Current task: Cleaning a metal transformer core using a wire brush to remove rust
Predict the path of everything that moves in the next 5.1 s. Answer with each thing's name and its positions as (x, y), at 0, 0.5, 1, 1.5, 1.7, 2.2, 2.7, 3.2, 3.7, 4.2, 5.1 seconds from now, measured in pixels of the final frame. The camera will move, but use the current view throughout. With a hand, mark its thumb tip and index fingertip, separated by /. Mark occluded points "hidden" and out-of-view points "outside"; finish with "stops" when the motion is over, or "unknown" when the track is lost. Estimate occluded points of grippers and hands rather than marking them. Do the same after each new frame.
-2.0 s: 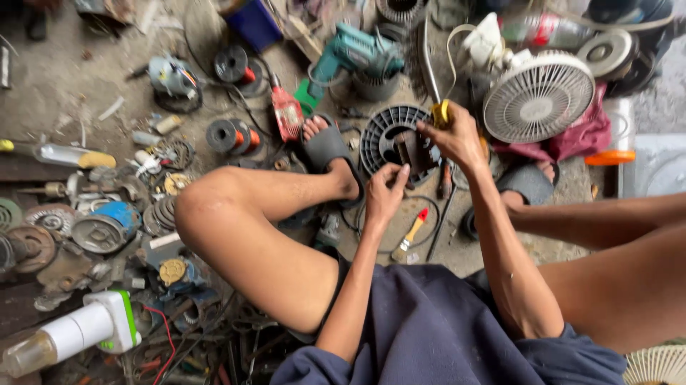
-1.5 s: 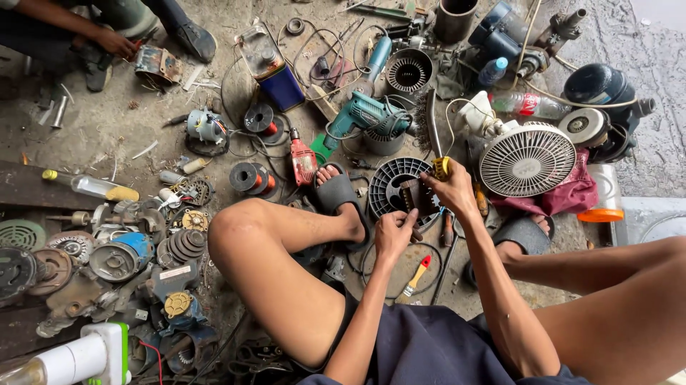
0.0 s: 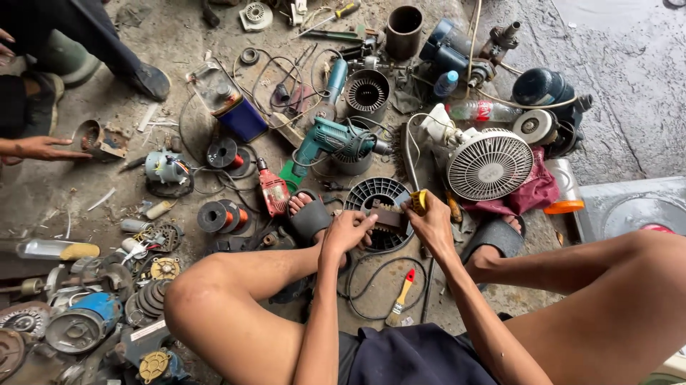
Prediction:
wire brush with yellow handle: (413, 180) (407, 181) (411, 177) (432, 188) (438, 186) (431, 197) (439, 193) (416, 215) (413, 211) (406, 195) (395, 188)
left hand: (373, 218)/(371, 233) (360, 212)/(357, 227) (368, 208)/(347, 212) (368, 228)/(374, 193) (370, 228)/(380, 203) (367, 232)/(375, 199) (398, 221)/(381, 201) (411, 226)/(384, 204) (405, 216)/(386, 197) (405, 214)/(386, 200) (382, 214)/(377, 203)
right hand: (401, 208)/(412, 207) (394, 210)/(405, 206) (396, 206)/(405, 204) (415, 215)/(436, 221) (418, 217)/(438, 228) (415, 224)/(437, 237) (418, 216)/(438, 230) (423, 236)/(443, 247) (422, 237)/(438, 241) (406, 218)/(424, 223) (401, 204)/(416, 221)

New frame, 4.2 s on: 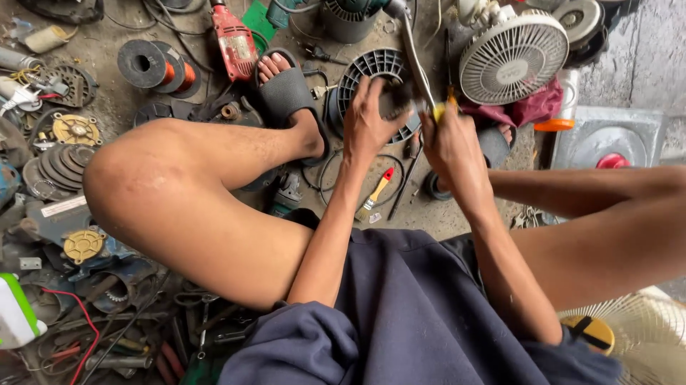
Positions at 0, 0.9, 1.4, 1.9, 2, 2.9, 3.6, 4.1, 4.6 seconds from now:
rusty metal transformer core: (397, 99) (382, 103) (374, 106) (382, 107) (377, 106) (383, 105) (376, 103) (380, 107) (375, 104)
wire brush with yellow handle: (424, 83) (420, 70) (414, 88) (435, 109) (427, 121) (408, 76) (411, 82) (408, 71) (417, 84)
left hand: (409, 109)/(389, 87) (387, 105)/(380, 88) (385, 107)/(373, 91) (384, 109)/(376, 96) (383, 107)/(374, 92) (385, 109)/(371, 96) (382, 107)/(373, 90) (382, 105)/(376, 96) (377, 105)/(371, 89)
right hand: (419, 116)/(435, 125) (422, 95)/(433, 120) (416, 116)/(425, 133) (436, 139)/(458, 161) (435, 148)/(441, 170) (408, 97)/(417, 109) (409, 104)/(423, 117) (409, 85)/(431, 95) (425, 105)/(439, 121)

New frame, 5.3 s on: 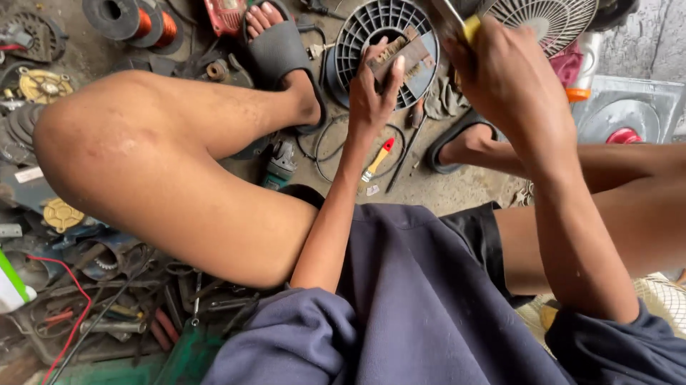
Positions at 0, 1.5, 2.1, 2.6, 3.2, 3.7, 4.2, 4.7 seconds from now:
rusty metal transformer core: (398, 59) (414, 60) (406, 68) (409, 74) (430, 71) (433, 64) (412, 76) (411, 70)
wire brush with yellow handle: (454, 19) (468, 17) outside (457, 2) outside outside (466, 85) (449, 106)
left hand: (399, 65)/(388, 44) (386, 56)/(377, 62) (384, 66)/(382, 60) (386, 69)/(382, 66) (420, 71)/(407, 89) (443, 90)/(415, 102) (426, 101)/(402, 39) (423, 99)/(402, 44)
right hand: (454, 39)/(482, 63) (444, 50)/(473, 23) (430, 64)/(454, 45) (428, 64)/(453, 53) (449, 50)/(468, 40) (446, 25)/(465, 27) (473, 122)/(493, 143) (456, 145)/(467, 148)

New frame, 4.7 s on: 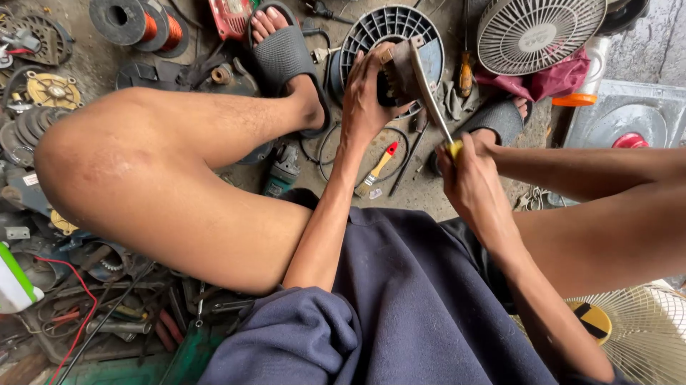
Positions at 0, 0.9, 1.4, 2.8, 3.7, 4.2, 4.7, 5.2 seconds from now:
wire brush with yellow handle: (435, 112) (432, 85) (437, 57) (416, 74) (457, 136) (449, 90) (432, 107) (435, 113)
right hand: (442, 153)/(455, 156) (429, 120)/(445, 114) (433, 81)/(446, 90) (413, 104)/(425, 103) (471, 171)/(492, 189) (450, 123)/(468, 131) (434, 145)/(449, 138) (445, 149)/(461, 162)

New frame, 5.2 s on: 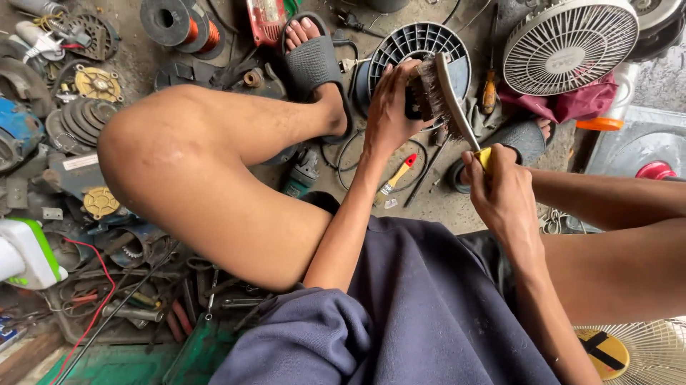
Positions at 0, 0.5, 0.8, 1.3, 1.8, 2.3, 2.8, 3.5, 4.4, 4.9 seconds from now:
rusty metal transformer core: (424, 94) (423, 92) (422, 84) (423, 85) (423, 86) (421, 82) (424, 87) (427, 84) (425, 86) (430, 81)
wire brush with yellow handle: (462, 123) (465, 122) (446, 69) (446, 60) (463, 81) (482, 128) (463, 161) (487, 125) (459, 105) (490, 85)
left hand: (437, 114)/(419, 64) (433, 119)/(421, 60) (432, 116)/(420, 57) (426, 111)/(414, 57) (433, 113)/(412, 57) (435, 110)/(408, 56) (442, 108)/(415, 62) (445, 110)/(414, 58) stops
right hand: (470, 158)/(484, 172) (466, 156)/(482, 167) (445, 104)/(454, 100) (439, 87)/(458, 75) (457, 105)/(471, 118) (483, 163)/(487, 165) (511, 163)/(528, 171) (493, 163)/(503, 155) (457, 137)/(471, 134) (489, 112)/(505, 121)

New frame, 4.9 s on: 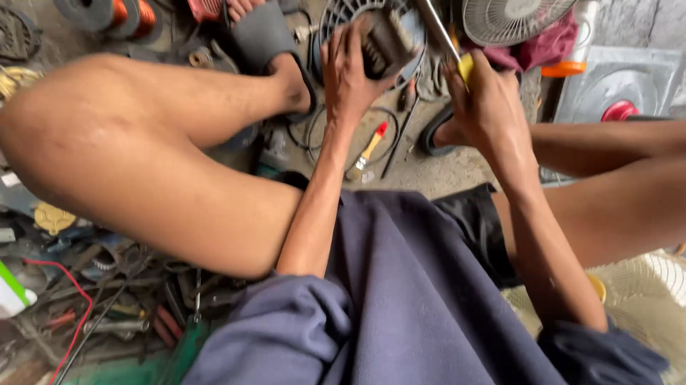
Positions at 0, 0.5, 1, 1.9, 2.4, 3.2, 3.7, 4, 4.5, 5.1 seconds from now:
rusty metal transformer core: (386, 44) (378, 48) (381, 47) (386, 53) (383, 51) (388, 45) (378, 39) (385, 44) (376, 55) (376, 53)
wire brush with yellow handle: (446, 41) (425, 73) (420, 29) (441, 59) (420, 20) (448, 41) (415, 75) (408, 81) (414, 59) (566, 15)
left hand: (399, 67)/(362, 19) (397, 73)/(358, 21) (394, 79)/(360, 20) (394, 82)/(363, 26) (399, 81)/(361, 22) (409, 73)/(363, 16) (390, 74)/(359, 6) (393, 79)/(369, 12) (396, 75)/(363, 32) (401, 84)/(360, 25)
right hand: (448, 71)/(466, 79) (444, 117)/(449, 123) (421, 59)/(427, 62) (446, 91)/(477, 116) (422, 42)/(448, 75) (448, 69)/(464, 72) (423, 117)/(437, 96) (424, 131)/(429, 114) (411, 83)/(430, 91) (537, 15)/(544, 20)

